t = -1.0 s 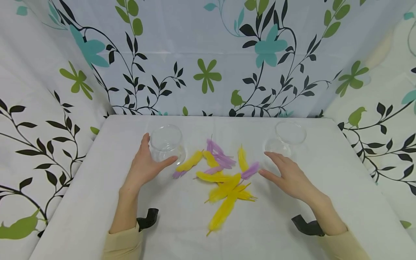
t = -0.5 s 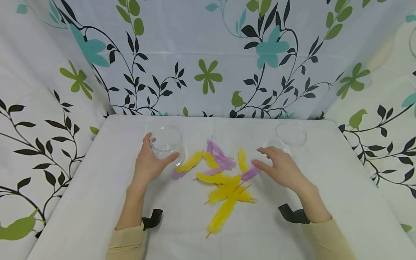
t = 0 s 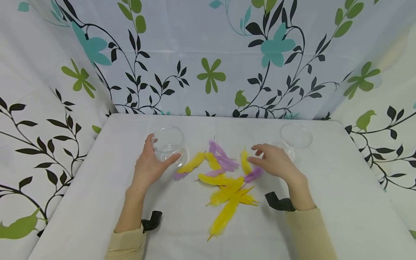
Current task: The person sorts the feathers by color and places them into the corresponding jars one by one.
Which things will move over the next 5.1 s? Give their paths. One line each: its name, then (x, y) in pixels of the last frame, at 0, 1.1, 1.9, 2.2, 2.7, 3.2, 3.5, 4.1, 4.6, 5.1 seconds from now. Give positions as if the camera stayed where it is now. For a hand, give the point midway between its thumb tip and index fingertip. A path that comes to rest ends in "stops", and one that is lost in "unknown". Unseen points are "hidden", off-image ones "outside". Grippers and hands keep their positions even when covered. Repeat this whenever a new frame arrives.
small yellow feather: (246, 162) (246, 165) (246, 164) (246, 164) (246, 164) (247, 163) (248, 161) (246, 158) (242, 154) (236, 142)
right hand: (246, 154) (242, 150) (241, 150) (241, 150) (240, 151) (240, 149) (240, 147) (239, 144) (239, 141) (238, 139)

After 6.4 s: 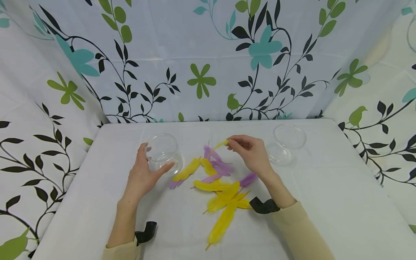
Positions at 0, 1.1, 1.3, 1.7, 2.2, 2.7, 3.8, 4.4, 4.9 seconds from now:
small yellow feather: (221, 144) (192, 141) (186, 141) (175, 143) (163, 156) (172, 160) (163, 164) stops
right hand: (225, 142) (205, 136) (198, 137) (185, 140) (171, 150) (170, 154) (222, 158) (241, 169) (238, 178)

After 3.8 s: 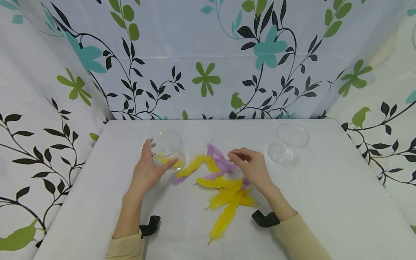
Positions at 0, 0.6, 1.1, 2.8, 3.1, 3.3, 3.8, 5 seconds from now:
broad yellow feather: (214, 183) (214, 183) (214, 183) (217, 177) (219, 173) (219, 169) (223, 167) (221, 151)
right hand: (226, 155) (244, 167) (241, 176) (239, 182) (240, 180) (241, 178) (245, 173) (242, 153)

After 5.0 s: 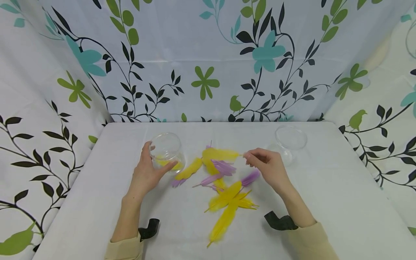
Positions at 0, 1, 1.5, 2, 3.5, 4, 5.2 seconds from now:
broad yellow feather: (221, 155) (205, 143) (198, 144) (187, 142) (170, 152) stops
right hand: (242, 156) (227, 146) (219, 146) (205, 145) (178, 150) (176, 154) (214, 155)

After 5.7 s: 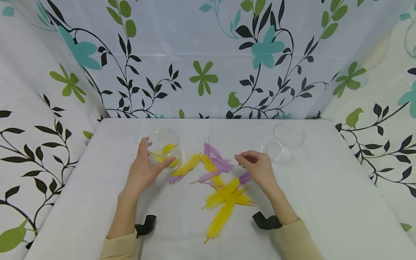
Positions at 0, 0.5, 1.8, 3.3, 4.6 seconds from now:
long yellow feather: (233, 196) (233, 196) (233, 195) (228, 188) (224, 176)
right hand: (232, 157) (245, 167) (246, 187) (245, 188) (242, 178)

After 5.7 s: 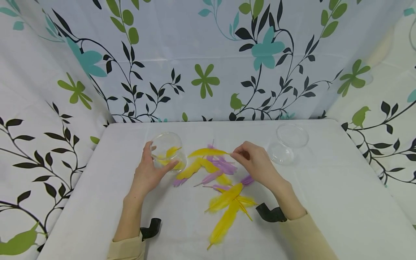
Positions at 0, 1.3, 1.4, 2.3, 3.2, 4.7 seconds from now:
long yellow feather: (207, 152) (175, 143) (173, 143) (166, 153) stops
right hand: (229, 156) (194, 144) (191, 144) (177, 149) (209, 151) (234, 178)

